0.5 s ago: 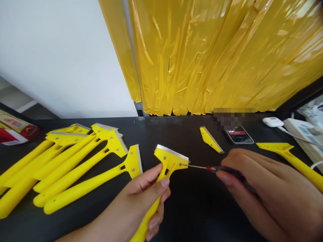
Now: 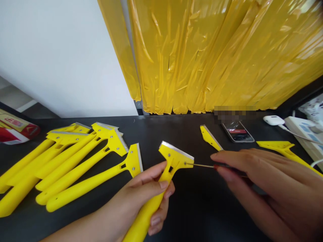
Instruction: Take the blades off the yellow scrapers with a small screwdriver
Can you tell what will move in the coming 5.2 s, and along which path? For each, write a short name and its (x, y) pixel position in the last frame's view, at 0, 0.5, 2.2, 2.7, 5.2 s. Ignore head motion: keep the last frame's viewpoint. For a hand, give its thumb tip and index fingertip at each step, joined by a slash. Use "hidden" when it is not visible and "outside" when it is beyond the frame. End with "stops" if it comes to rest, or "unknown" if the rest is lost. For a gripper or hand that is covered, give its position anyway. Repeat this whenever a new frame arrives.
small red-handled screwdriver: (222, 168) (218, 156) (208, 156) (208, 156) hidden
yellow scraper: (157, 195) (156, 194) (159, 195) (158, 197) (162, 202)
left hand: (172, 178)/(170, 190) (169, 170)/(174, 173) (169, 174)/(171, 164) (171, 175)/(174, 166) (174, 180)/(178, 168)
right hand: (226, 175)/(212, 162) (213, 157)/(205, 145) (217, 167)/(209, 163) (220, 163)/(209, 163) unknown

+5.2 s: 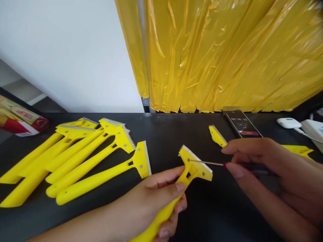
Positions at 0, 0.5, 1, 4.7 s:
yellow scraper: (171, 202) (169, 202) (162, 182) (315, 169)
yellow scraper: (107, 174) (107, 174) (107, 174) (152, 212)
left hand: (184, 180)/(187, 168) (182, 178)/(186, 167) (172, 184)/(176, 158) (176, 181)/(171, 187)

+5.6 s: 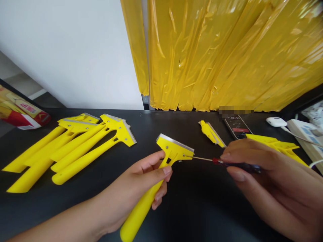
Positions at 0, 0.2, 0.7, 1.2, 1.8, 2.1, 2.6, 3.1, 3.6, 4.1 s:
small red-handled screwdriver: (222, 162) (216, 159) (217, 156) (209, 143) (215, 151) (213, 152) (214, 153) (207, 154) (203, 153) (201, 160)
yellow scraper: (153, 187) (153, 188) (154, 189) (155, 186) (156, 186) (155, 187) (156, 186) (157, 191) (157, 191) (158, 196)
left hand: (175, 166)/(168, 173) (175, 165)/(169, 174) (174, 163)/(172, 173) (172, 156)/(175, 174) (173, 156)/(173, 175) (174, 157)/(173, 176) (174, 158)/(173, 176) (179, 164)/(175, 175) (179, 165)/(176, 177) (184, 172)/(178, 184)
right hand: (228, 170)/(221, 160) (218, 166)/(222, 164) (224, 164)/(217, 157) (217, 149)/(207, 140) (220, 153)/(208, 143) (218, 154)/(207, 147) (217, 153)/(208, 147) (217, 160)/(205, 160) (214, 158)/(202, 157) (220, 163)/(202, 168)

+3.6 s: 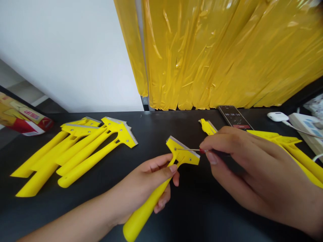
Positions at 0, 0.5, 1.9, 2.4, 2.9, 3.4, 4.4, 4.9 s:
small red-handled screwdriver: (203, 151) (201, 158) (204, 155) (204, 151) (206, 152) (205, 152) (243, 119) (210, 155)
yellow scraper: (159, 190) (160, 195) (160, 194) (159, 193) (160, 193) (159, 193) (155, 187) (149, 181)
left hand: (180, 164)/(177, 176) (185, 171)/(180, 182) (183, 169)/(177, 180) (183, 168)/(178, 179) (183, 168)/(179, 178) (183, 167)/(176, 179) (174, 164)/(172, 171) (167, 157)/(168, 163)
right hand: (214, 155)/(202, 155) (219, 160)/(201, 165) (217, 157)/(204, 158) (210, 155)/(197, 147) (209, 153)/(197, 148) (211, 155)/(200, 150) (242, 118)/(238, 118) (196, 157)/(203, 169)

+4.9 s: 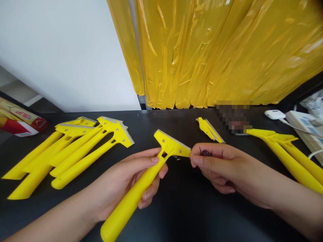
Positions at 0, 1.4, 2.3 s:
small red-handled screwdriver: (206, 154) (200, 156) (228, 132)
yellow scraper: (144, 182) (149, 167) (148, 160)
yellow clamp plate with blade: (173, 144) (177, 147) (198, 133)
left hand: (163, 157)/(163, 163) (158, 166)/(164, 151) (149, 167)/(172, 154)
right hand: (191, 157)/(199, 169) (181, 163)/(192, 166) (210, 138)/(221, 143)

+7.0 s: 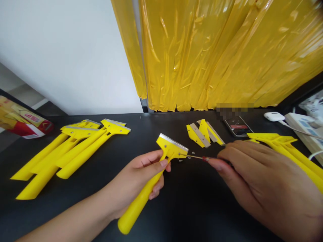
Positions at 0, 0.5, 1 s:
right hand: (210, 164)/(219, 173) (215, 171)/(200, 159) (214, 166)/(203, 155)

